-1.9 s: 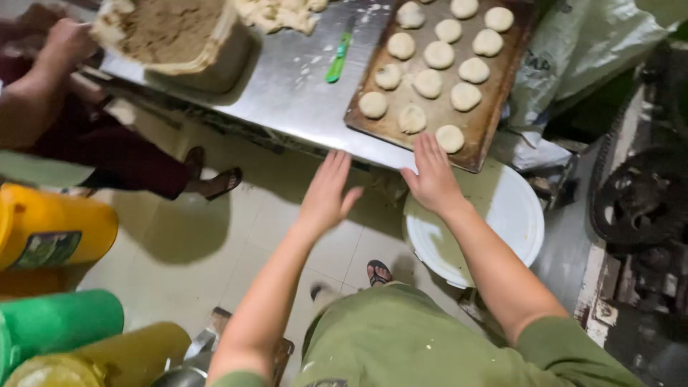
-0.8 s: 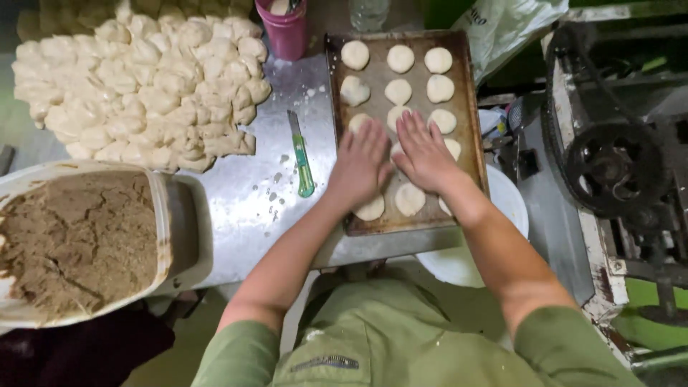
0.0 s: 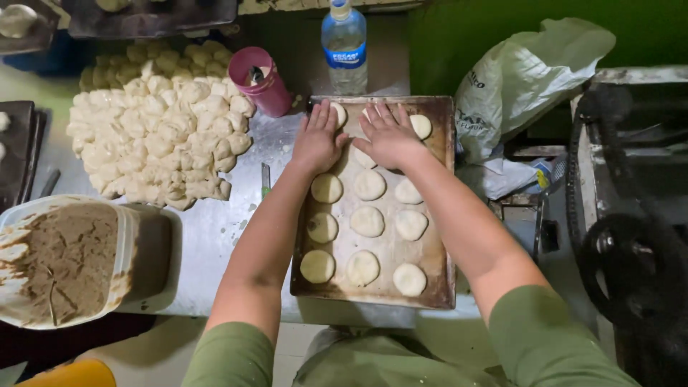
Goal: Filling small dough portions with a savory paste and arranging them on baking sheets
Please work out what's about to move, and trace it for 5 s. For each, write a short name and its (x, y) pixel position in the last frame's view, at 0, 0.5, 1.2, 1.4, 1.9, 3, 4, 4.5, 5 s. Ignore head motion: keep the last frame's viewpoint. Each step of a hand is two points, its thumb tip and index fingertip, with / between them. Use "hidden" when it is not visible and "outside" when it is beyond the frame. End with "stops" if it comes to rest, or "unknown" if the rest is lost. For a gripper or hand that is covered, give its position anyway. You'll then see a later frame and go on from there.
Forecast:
pink plastic cup: (260, 82) (260, 82) (260, 82) (260, 82) (255, 78) (203, 330) (215, 346) (237, 298) (211, 321)
green-handled pastry brush: (257, 75) (257, 75) (257, 75) (257, 75) (257, 75) (252, 318) (336, 275) (383, 222) (391, 161)
left hand: (348, 135)/(334, 109) (389, 175)/(380, 142) (329, 196)/(313, 158) (282, 126)/(232, 97) (263, 85)/(208, 57) (223, 359)/(129, 334) (230, 377)/(138, 347) (268, 318)/(180, 298) (243, 334)/(147, 320)
right hand: (351, 141)/(362, 119) (394, 140)/(396, 108) (380, 212)/(390, 177) (381, 222)/(409, 190) (383, 258)/(422, 227) outside (297, 322)/(298, 331) (384, 224)/(390, 234) (398, 161)/(401, 168)

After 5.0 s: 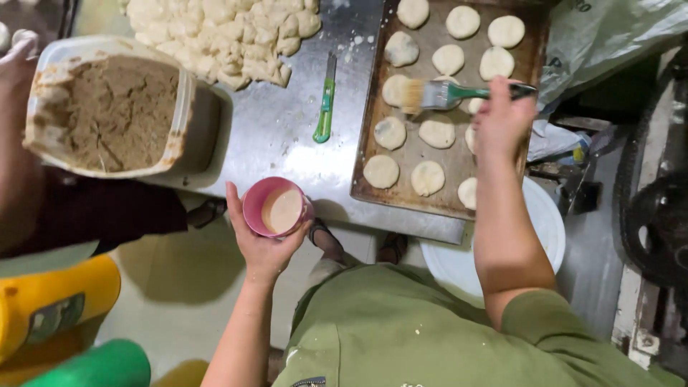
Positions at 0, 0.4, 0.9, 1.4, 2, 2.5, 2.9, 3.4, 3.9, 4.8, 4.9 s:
pink plastic cup: (276, 207) (263, 174) (267, 169) (271, 168) (271, 168) (271, 168) (271, 168) (271, 168) (271, 168) (289, 113) (289, 96)
green-handled pastry brush: (462, 94) (454, 53) (504, 14) (489, 56) (481, 127) (521, 196) (554, 169) (532, 108) (482, 116) (316, 112) (314, 97)
left hand: (309, 225)/(223, 188) (283, 197)/(224, 142) (282, 193)/(218, 134) (258, 236)/(202, 223) (286, 317)/(262, 311) (237, 279)/(224, 270) (258, 288)/(247, 280) (290, 269)/(274, 265) (277, 270)/(253, 257) (309, 139)/(248, 78) (311, 122)/(251, 59)
right hand: (498, 78)/(497, 87) (484, 34)/(478, 53) outside/(528, 9) (533, 28)/(529, 54) (535, 107)/(534, 116) (566, 209)/(561, 213) (608, 181)/(593, 201) (586, 97)/(579, 110) (486, 131)/(490, 122) (293, 107)/(307, 89) (295, 101)/(317, 75)

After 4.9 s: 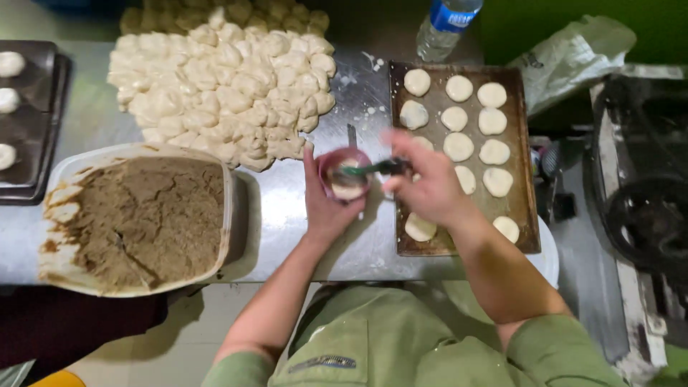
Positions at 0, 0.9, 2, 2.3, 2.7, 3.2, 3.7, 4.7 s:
pink plastic cup: (345, 175) (361, 68) stops
green-handled pastry brush: (365, 171) hidden hidden hidden hidden (370, 31) stops
green utility knife: (351, 138) (442, 227) (454, 211) (440, 174) (442, 127) (440, 90) (481, 94) (486, 154)
left hand: (369, 195)/(307, 148) (360, 113)/(312, 81) (306, 370)/(293, 377) (282, 332)/(273, 336) (273, 321)/(263, 324) (275, 332)/(272, 341) (297, 351)/(294, 360) (313, 353)/(308, 376)
right hand: (382, 188)/(388, 158) (452, 244)/(450, 226) (480, 231)/(465, 211) (465, 196)/(444, 171) (454, 149)/(444, 126) (454, 120)/(444, 96) (503, 108)/(491, 89) (518, 177)/(499, 152)

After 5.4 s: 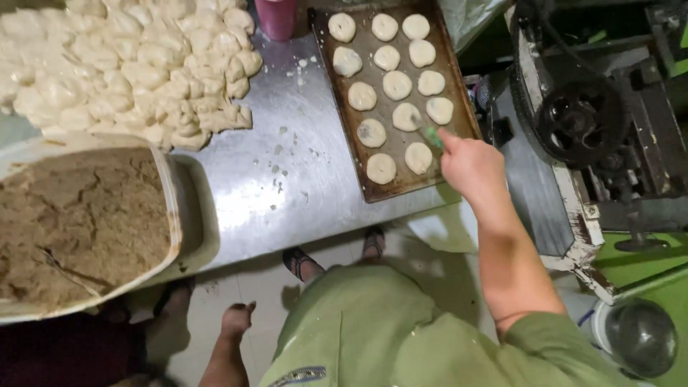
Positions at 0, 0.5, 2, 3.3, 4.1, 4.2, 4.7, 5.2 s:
green utility knife: (430, 135) (443, 177) (453, 122) (430, 72) (439, 43) (435, 35) (278, 76) (278, 76)
left hand: (257, 304)/(258, 298) (268, 297)/(261, 304) (298, 282)/(288, 287) (293, 282)/(289, 290) (336, 355)/(332, 346) (329, 342)/(333, 358) (262, 314)/(259, 329) (328, 230)/(320, 205)
right hand: (454, 152)/(441, 131) (471, 193)/(454, 172) (491, 132)/(475, 126) (461, 82)/(448, 64) (470, 50)/(457, 36) (469, 49)/(460, 29) (314, 95)/(315, 71) (482, 117)/(484, 114)

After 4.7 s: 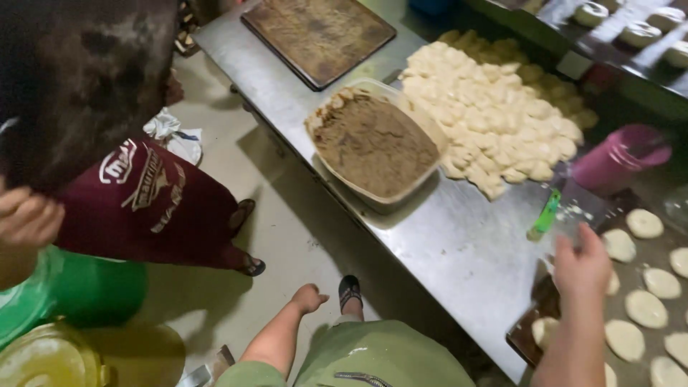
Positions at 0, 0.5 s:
brown baking sheet with dough rounds: (629, 301) (636, 327)
left hand: (331, 295)/(318, 299) (462, 311)/(470, 293)
right hand: (561, 236)/(581, 226) outside

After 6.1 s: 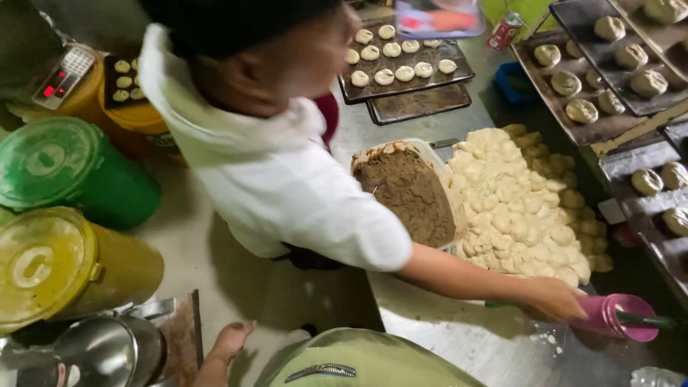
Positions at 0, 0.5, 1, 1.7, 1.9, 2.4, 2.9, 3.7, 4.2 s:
empty black baking sheet: (27, 54) (27, 54) (27, 54) (27, 54) (27, 54) (27, 54) (27, 54) (57, 59) (27, 59)
left hand: (256, 321)/(246, 332) (271, 315)/(257, 320) (290, 305)/(277, 306) (196, 298)/(192, 308) (151, 299)/(150, 305) (126, 267)/(132, 249) (39, 103)/(39, 110) (19, 47)/(41, 56) outside/(8, 60)

